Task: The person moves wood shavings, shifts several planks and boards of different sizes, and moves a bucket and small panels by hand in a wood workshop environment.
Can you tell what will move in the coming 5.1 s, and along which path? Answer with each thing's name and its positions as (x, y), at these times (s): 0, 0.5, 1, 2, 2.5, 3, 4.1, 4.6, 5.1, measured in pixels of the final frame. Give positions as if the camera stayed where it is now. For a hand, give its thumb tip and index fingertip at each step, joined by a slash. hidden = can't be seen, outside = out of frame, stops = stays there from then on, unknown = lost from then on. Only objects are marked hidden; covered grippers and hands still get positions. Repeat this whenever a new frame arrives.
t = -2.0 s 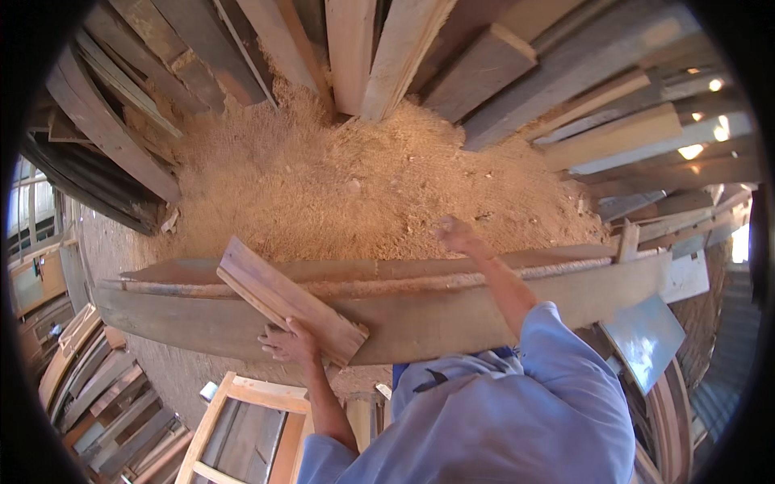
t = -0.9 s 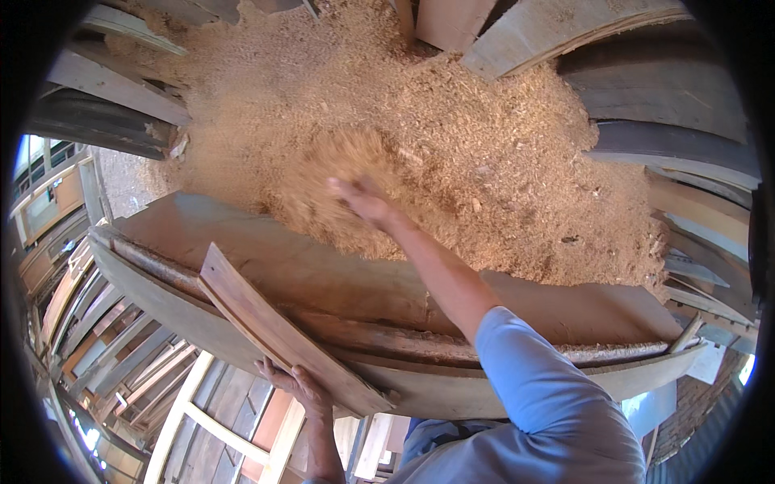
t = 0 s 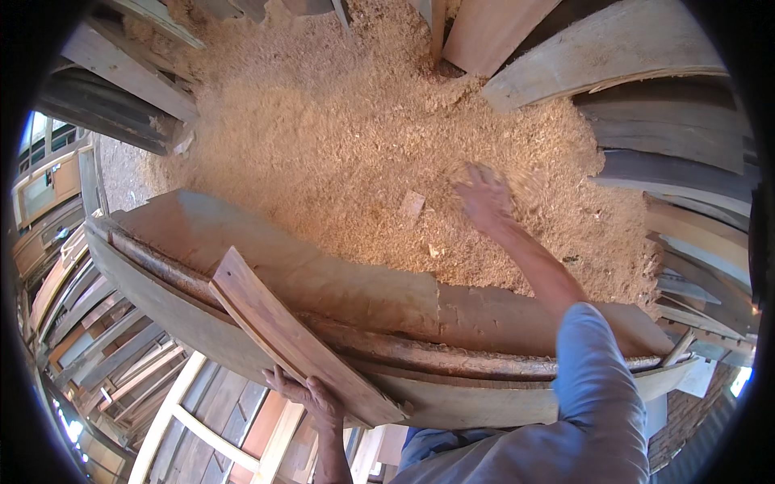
pile of wood shavings: (387, 175) (398, 177) (401, 178) (372, 176) (380, 167) (397, 167) (469, 131) stops
left hand: (313, 382)/(272, 368) (306, 383)/(267, 370) (306, 381)/(270, 369) (317, 388)/(276, 375) (317, 383)/(278, 371) (312, 379)/(275, 366) (303, 329)/(270, 328) (525, 359)/(525, 334) (572, 368)/(591, 356)
right hand: (471, 192)/(462, 181) (580, 180)/(588, 165) (406, 185)/(428, 154) (335, 219)/(338, 209) (430, 203)/(423, 181) (562, 249)/(568, 247) (608, 306)/(620, 293) (607, 375)/(626, 373) (651, 376)/(662, 373)

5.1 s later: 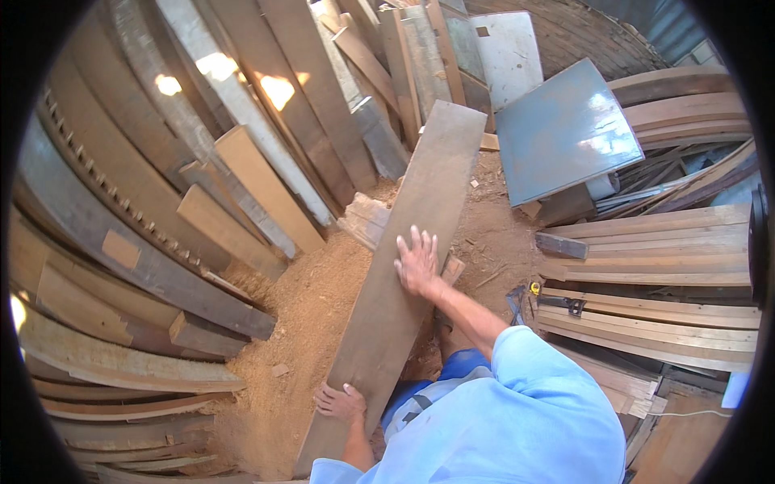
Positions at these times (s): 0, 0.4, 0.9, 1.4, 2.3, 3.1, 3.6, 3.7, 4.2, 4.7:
pile of wood shavings: (297, 339) (297, 339) (350, 323) (358, 313) (353, 326) (342, 295) (330, 287) stops
left hand: (348, 386)/(322, 384) (335, 383)/(322, 385) (348, 320)/(327, 327) (401, 237)/(396, 242) (302, 389)/(296, 383) (330, 317)/(330, 306) (331, 340)/(327, 344) (326, 302)/(329, 305) (397, 283)/(378, 259) (379, 280)/(361, 259)
right hand: (399, 262)/(402, 237) (409, 216)/(417, 194) (423, 211)/(424, 188) (413, 205)/(424, 184) (412, 201)/(421, 180) (408, 200)/(417, 179) (419, 207)/(416, 182) (415, 209)/(412, 186) (416, 230)/(417, 212) (507, 385)/(506, 390)

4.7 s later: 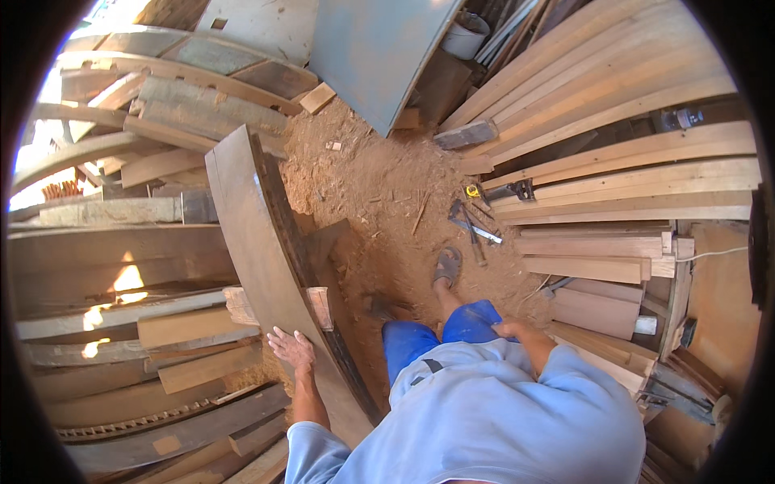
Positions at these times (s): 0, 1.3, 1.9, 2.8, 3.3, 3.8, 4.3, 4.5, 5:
blue-grey square panel: (378, 51) (378, 51) (379, 3) (283, 69) (277, 76) (281, 78) (263, 91) (265, 89) (275, 73)
white bucket with tools and wood scraps: (465, 35) (465, 35) (465, 35) (465, 35) (465, 35) (465, 35) (469, 36) (471, 44) (465, 58)
left hand: (298, 335)/(274, 330) (285, 272)/(281, 284) (297, 166)/(286, 174) (273, 18)/(248, 20) (256, 22)/(235, 24) (260, 22)/(240, 21) (253, 29)/(232, 24) (260, 23)/(238, 24) (284, 1)/outside
right hand: (489, 328)/(496, 327) (472, 118)/(471, 121) outside (331, 51)/(334, 55) (438, 101)/(442, 110) (454, 86)/(456, 87) (471, 41)/(471, 54) (470, 49)/(466, 56) (467, 76)/(464, 78)

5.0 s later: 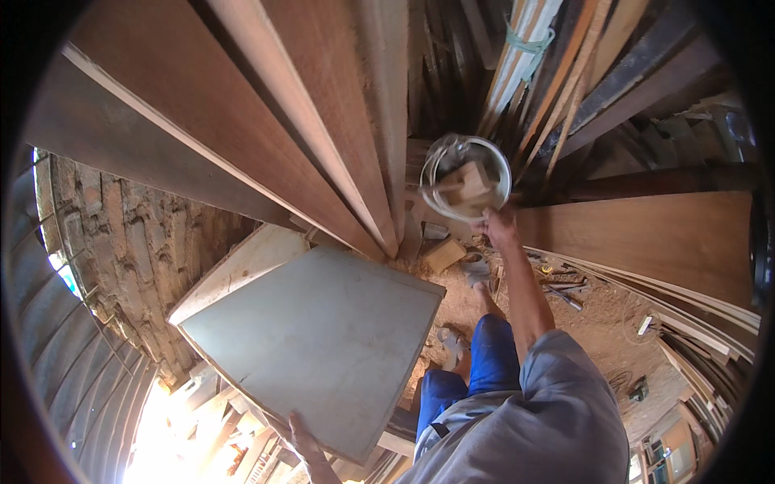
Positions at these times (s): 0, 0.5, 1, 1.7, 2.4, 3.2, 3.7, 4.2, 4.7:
blue-grey square panel: (317, 345) (316, 338) (314, 339) (318, 336) (332, 235) (367, 256) (356, 252) (361, 252) (363, 256)
white bucket with tools and wood scraps: (466, 178) (488, 288) (499, 309) (510, 334) (523, 363) (530, 383) (531, 374) (534, 408) (529, 402)
left hand: (293, 412)/(267, 407) (290, 409)/(274, 402) (286, 410)/(262, 404) (285, 404)/(267, 389) (319, 229)/(290, 212) (431, 215)/(384, 183) (411, 208)/(365, 177) (436, 212)/(384, 185) (445, 215)/(395, 190)
right hand: (486, 208)/(483, 204) (510, 308)/(507, 287) (521, 321)/(523, 299) (526, 346)/(527, 332) (524, 377)/(524, 373) (530, 391)/(527, 391) (532, 384)/(538, 375) (524, 414)/(519, 411) (515, 408)/(507, 405)

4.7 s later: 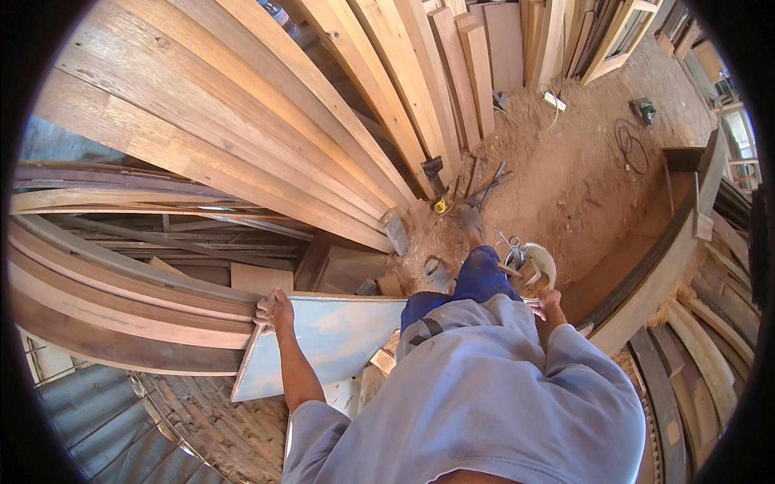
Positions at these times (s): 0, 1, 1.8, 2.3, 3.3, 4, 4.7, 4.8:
blue-grey square panel: (325, 341) (325, 344) (322, 343) (318, 345) (324, 340) (340, 320) (324, 345) (323, 343)
white bucket with tools and wood scraps: (529, 270) (524, 278) (530, 269) (512, 258) (507, 259) (546, 260) (503, 265) (503, 264)
right hand: (538, 285)/(537, 291) (532, 299)/(529, 299) (538, 286)/(536, 288) (521, 279)/(520, 280) (516, 274)/(517, 278) (524, 273)/(523, 277) (510, 277)/(510, 283) (511, 279)/(512, 283)

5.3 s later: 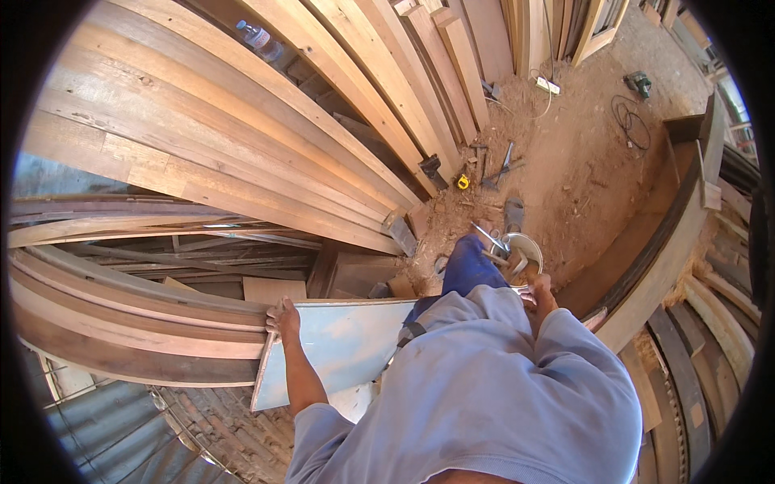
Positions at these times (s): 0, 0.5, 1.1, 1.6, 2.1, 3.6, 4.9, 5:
blue-grey square panel: (335, 348) (335, 348) (328, 352) (334, 352) (334, 348) (343, 337) (537, 218) (537, 218)
white bucket with tools and wood scraps: (519, 257) (530, 267) (526, 244) (521, 259) (536, 256) (560, 286) (590, 212) (574, 203)
left hand: (288, 299)/(273, 311) (287, 302)/(273, 314) (289, 300)/(275, 313) (288, 302)/(274, 314) (288, 297)/(271, 306) (283, 297)/(266, 309) (459, 227)/(460, 234) (471, 230)/(469, 236)
right hand: (530, 275)/(529, 277) (540, 280)/(540, 286) (537, 262)/(538, 266) (532, 276)/(532, 279) (542, 277)/(541, 281) (555, 309)/(552, 308) (588, 223)/(589, 227) (593, 214)/(593, 216)

